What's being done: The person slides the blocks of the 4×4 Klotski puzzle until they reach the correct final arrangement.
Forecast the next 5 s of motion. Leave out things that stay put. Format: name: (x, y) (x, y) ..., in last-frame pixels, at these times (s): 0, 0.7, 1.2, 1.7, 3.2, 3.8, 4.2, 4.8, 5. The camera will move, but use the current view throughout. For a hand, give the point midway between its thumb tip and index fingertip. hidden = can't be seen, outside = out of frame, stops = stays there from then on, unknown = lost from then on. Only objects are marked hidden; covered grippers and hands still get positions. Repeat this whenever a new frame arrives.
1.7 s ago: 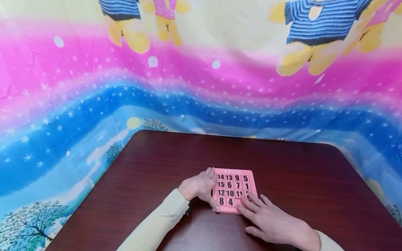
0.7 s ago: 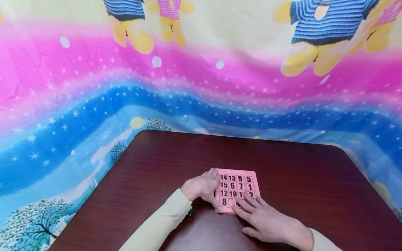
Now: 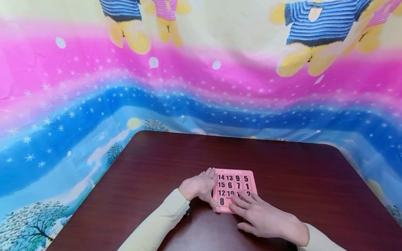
pink number 8 tile: (222, 202) (223, 201) (231, 202) stops
pink number 12 tile: (222, 193) (222, 193) (222, 193) (222, 193) (221, 201) stops
pink number 15 tile: (221, 185) (221, 185) (221, 185) (221, 185) (221, 185) (221, 185) (221, 188) (221, 193) (221, 193)
right hand: (236, 216) (230, 216) (237, 216) (230, 206) (227, 212) (225, 194) (225, 199) (224, 196) (225, 189)

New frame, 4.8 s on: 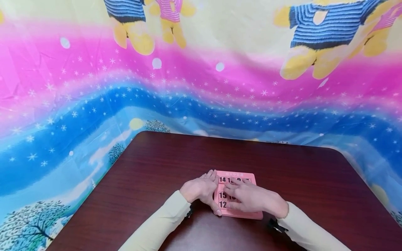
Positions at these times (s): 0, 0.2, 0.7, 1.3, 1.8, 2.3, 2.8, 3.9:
right hand: (226, 198) (227, 192) (226, 190) (226, 199) (232, 192) (229, 192) (226, 191) (240, 192)

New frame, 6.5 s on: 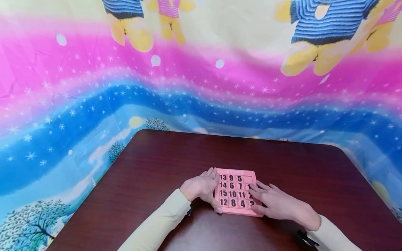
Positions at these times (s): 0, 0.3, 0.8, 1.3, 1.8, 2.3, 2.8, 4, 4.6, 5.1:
pink number 2 tile: (251, 196) (251, 196) (251, 196) (251, 196) (251, 196) (251, 195) (249, 187) stops
pink number 3 tile: (252, 204) (252, 204) (252, 204) (252, 204) (252, 204) (252, 204) (252, 204) (253, 204) (251, 196) (251, 195)
right hand: (252, 199) (252, 198) (251, 194) (251, 193) (253, 203) (254, 209) (253, 200) (255, 221) (254, 210) (245, 219)

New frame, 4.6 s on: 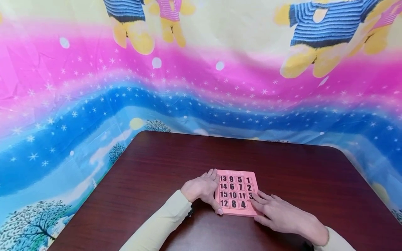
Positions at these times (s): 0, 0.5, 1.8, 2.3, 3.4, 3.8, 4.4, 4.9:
pink number 12 tile: (224, 204) (224, 204) (224, 204) (224, 204) (224, 204) (224, 203) (232, 204) (233, 204)
right hand: (254, 211) (245, 220) (238, 220) (237, 219) (233, 216) (229, 216) (238, 216) (232, 206)

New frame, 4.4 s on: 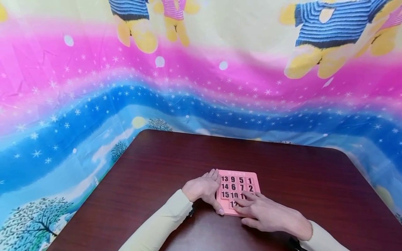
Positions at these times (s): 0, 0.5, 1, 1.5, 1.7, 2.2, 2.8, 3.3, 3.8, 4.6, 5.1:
pink number 15 tile: (225, 195) (225, 195) (225, 195) (225, 201) stops
pink number 14 tile: (225, 187) (225, 187) (225, 187) (225, 187) (225, 187) (225, 187) (225, 188) (225, 195) stops
right hand: (240, 217) (234, 207) (231, 206) (232, 213) (232, 216) (231, 204) (230, 198) (230, 206) (230, 197) (229, 192) (228, 194)

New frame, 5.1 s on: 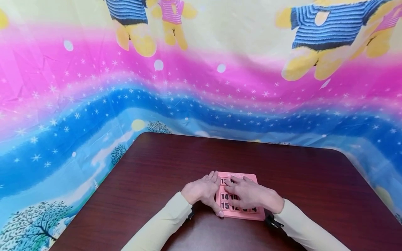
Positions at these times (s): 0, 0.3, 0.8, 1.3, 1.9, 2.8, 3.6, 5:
pink number 9 tile: (232, 181) (232, 181) (232, 181) (232, 181) (232, 181) (230, 181) (224, 181) (224, 181)
right hand: (228, 195) (228, 194) (229, 197) (229, 194) (229, 197) (233, 192) (235, 191) (240, 193)

